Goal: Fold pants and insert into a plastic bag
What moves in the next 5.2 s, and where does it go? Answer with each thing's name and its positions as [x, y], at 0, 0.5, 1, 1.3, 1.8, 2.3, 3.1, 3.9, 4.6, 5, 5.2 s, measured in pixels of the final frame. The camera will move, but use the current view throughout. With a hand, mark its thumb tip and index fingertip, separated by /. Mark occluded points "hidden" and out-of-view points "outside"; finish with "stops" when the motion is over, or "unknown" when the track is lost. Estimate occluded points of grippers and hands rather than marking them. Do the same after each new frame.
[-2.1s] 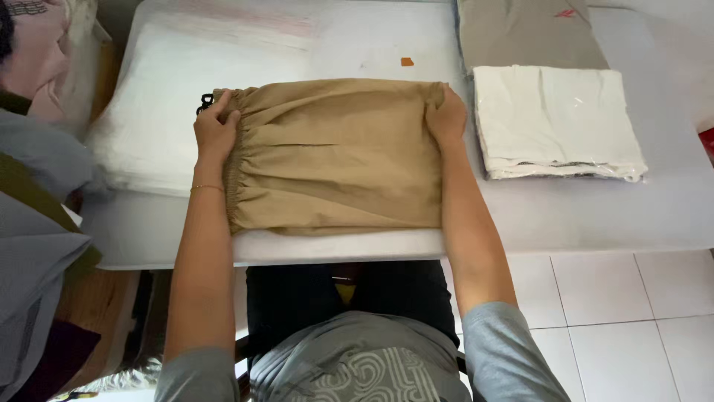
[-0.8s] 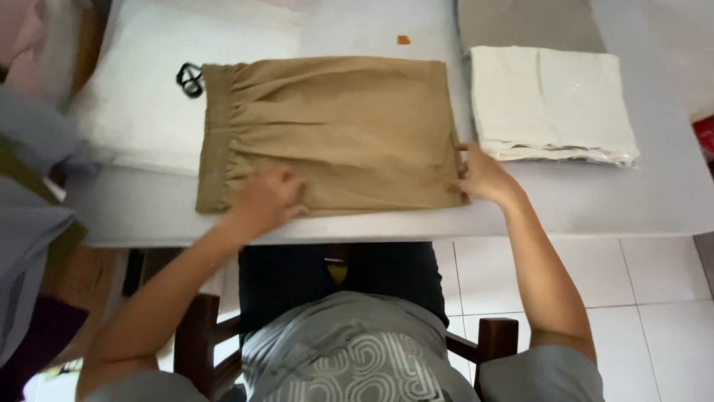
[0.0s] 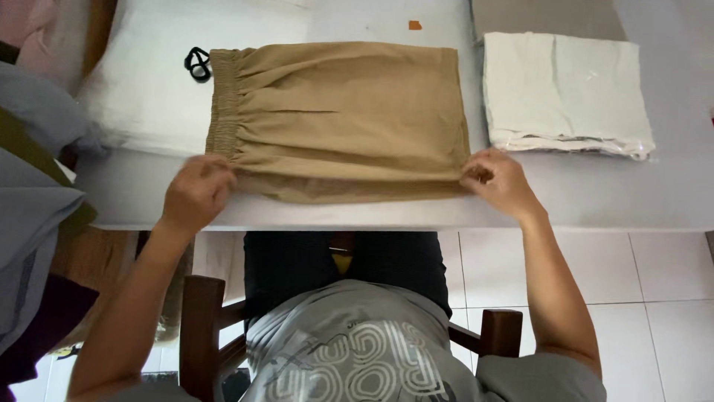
left hand: [231, 176]/[229, 182] [216, 177]/[203, 189] [217, 184]/[200, 186] [210, 164]/[205, 165] [221, 178]/[200, 149] [230, 171]/[228, 144] [299, 96]/[278, 70] [250, 49]/[243, 60] [246, 59]/[240, 59] [244, 56]/[231, 56] [248, 60]/[236, 66]
right hand: [462, 179]/[463, 167] [462, 201]/[467, 182] [463, 206]/[459, 180] [457, 195]/[455, 179] [468, 178]/[467, 165] [466, 144]/[463, 130] [389, 86]/[407, 63] [456, 34]/[458, 35] [435, 50]/[452, 55] [442, 37]/[444, 46] [446, 45]/[450, 53]

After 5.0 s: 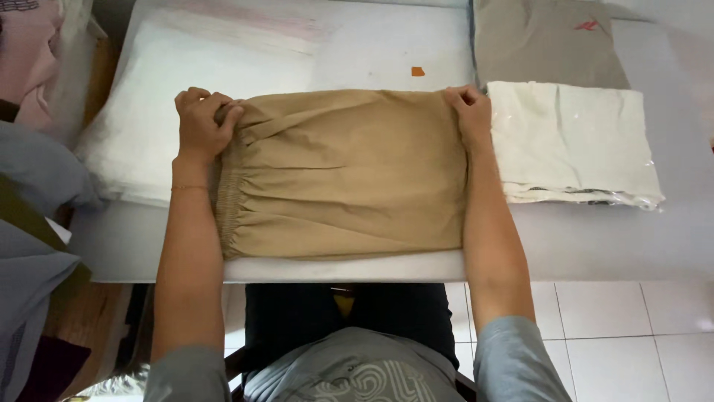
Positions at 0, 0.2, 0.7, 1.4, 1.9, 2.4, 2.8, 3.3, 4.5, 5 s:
left hand: [245, 108]/[232, 107] [249, 108]/[237, 114] [248, 104]/[237, 110] [305, 117]/[299, 116] [325, 134]/[319, 114] [336, 145]/[329, 121] [335, 218]/[333, 185] [273, 241]/[279, 240] [325, 157]/[316, 125] [326, 159]/[317, 127]
right hand: [445, 89]/[447, 97] [448, 95]/[452, 102] [445, 97]/[448, 101] [382, 108]/[388, 99] [391, 119]/[409, 92] [355, 172]/[364, 147] [421, 186]/[436, 155] [422, 188]/[436, 155] [396, 143]/[418, 117] [426, 144]/[444, 120]

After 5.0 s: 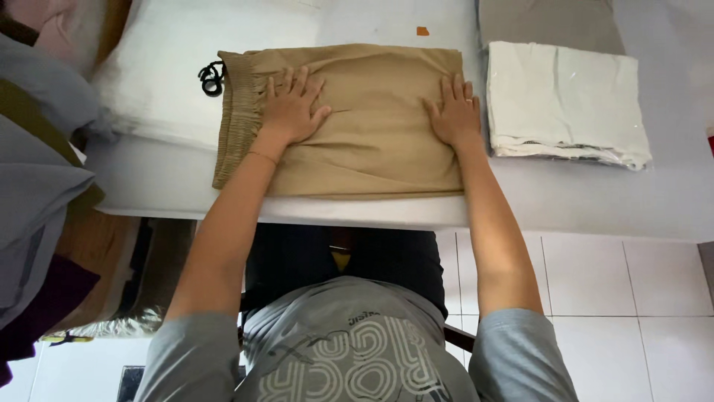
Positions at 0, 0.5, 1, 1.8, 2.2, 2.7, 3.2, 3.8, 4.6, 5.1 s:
khaki drawstring shorts: [344, 121] [353, 123] [349, 122] [346, 118] [350, 120] [346, 118] [360, 112] outside [349, 107] [348, 104]
left hand: [330, 107]/[322, 77] [296, 66]/[290, 49] [258, 58]/[227, 51] [333, 158]/[333, 145] [324, 110]/[323, 106] [364, 56]/[347, 50] [343, 22]/[313, 13] outside [266, 111]/[267, 128] [263, 113]/[261, 121]
right hand: [426, 99]/[444, 78] [437, 72]/[451, 61] [453, 71]/[462, 62] [394, 201]/[396, 191] [381, 201]/[384, 183] [370, 173]/[363, 187] [415, 167]/[413, 169] outside [422, 119]/[441, 110] [426, 127]/[437, 117]

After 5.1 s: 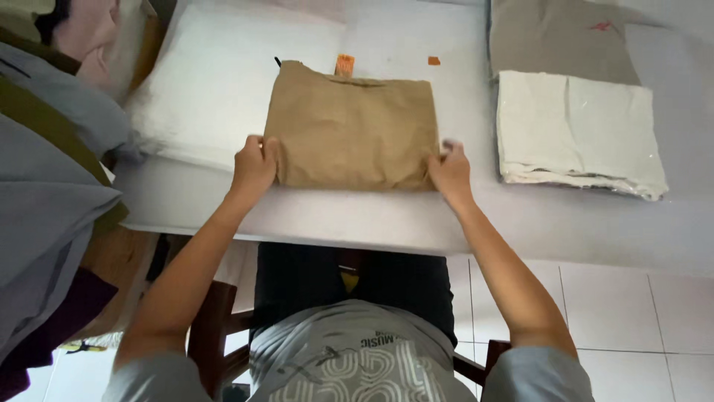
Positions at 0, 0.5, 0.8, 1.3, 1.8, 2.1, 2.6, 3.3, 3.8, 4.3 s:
left hand: [272, 140]/[271, 147] [269, 148]/[259, 143] [350, 151]/[340, 136] [376, 156]/[364, 129] [377, 156]/[365, 130] [377, 157]/[366, 130] [376, 157]/[365, 128] [375, 158]/[365, 129] [375, 159]/[364, 129] [383, 182]/[364, 130]
right hand: [431, 156]/[442, 145] [433, 148]/[437, 144] [441, 178]/[447, 181] [432, 192]/[435, 189] [447, 187]/[449, 187] [438, 191]/[456, 194] [475, 166]/[479, 162] [451, 178]/[456, 179] [487, 167]/[486, 169] [449, 178]/[455, 177]

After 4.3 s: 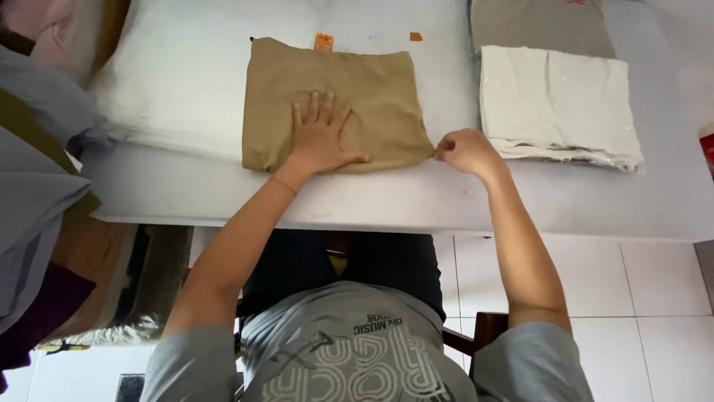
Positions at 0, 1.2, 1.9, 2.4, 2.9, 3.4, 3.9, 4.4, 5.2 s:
left hand: [368, 160]/[347, 108] [407, 126]/[412, 113] [418, 120]/[416, 103] [415, 128]/[414, 106] [235, 153]/[232, 153] [252, 160]/[246, 161] [254, 168]/[247, 166] [252, 168]/[245, 166] [243, 162]/[238, 162]
right hand: [434, 154]/[440, 153] [433, 164]/[437, 154] [431, 156]/[431, 156] [423, 154]/[431, 129] [366, 106]/[383, 85] stops

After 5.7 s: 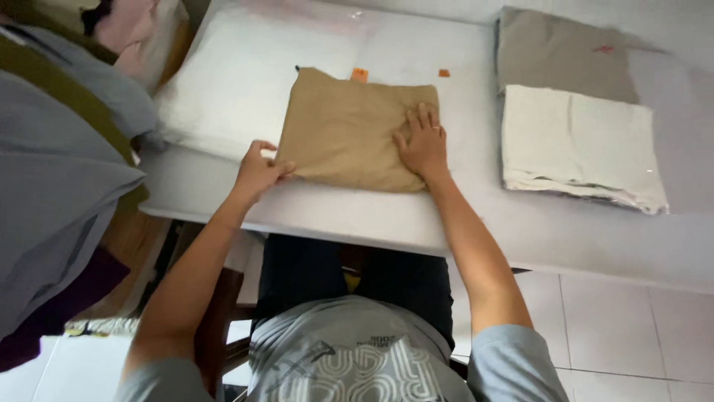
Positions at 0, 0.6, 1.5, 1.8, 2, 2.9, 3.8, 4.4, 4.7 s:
khaki drawstring shorts: [360, 132] [362, 134] [366, 134] [364, 132] [364, 137] [363, 134] [361, 135] [363, 141] [372, 144]
left hand: [293, 166]/[275, 149] [288, 162]/[272, 143] [414, 185]/[393, 136] [412, 185]/[389, 134] [397, 172]/[389, 137] [388, 156]/[376, 132] [384, 157]/[374, 132] [305, 138]/[285, 140] [300, 149]/[284, 153]
right hand: [394, 133]/[408, 112] [414, 115]/[421, 104] [450, 194]/[456, 190] [445, 149]/[441, 125] [394, 157]/[406, 143] [449, 177]/[456, 176] [388, 133]/[400, 127] [424, 145]/[445, 139] [439, 148]/[457, 135]

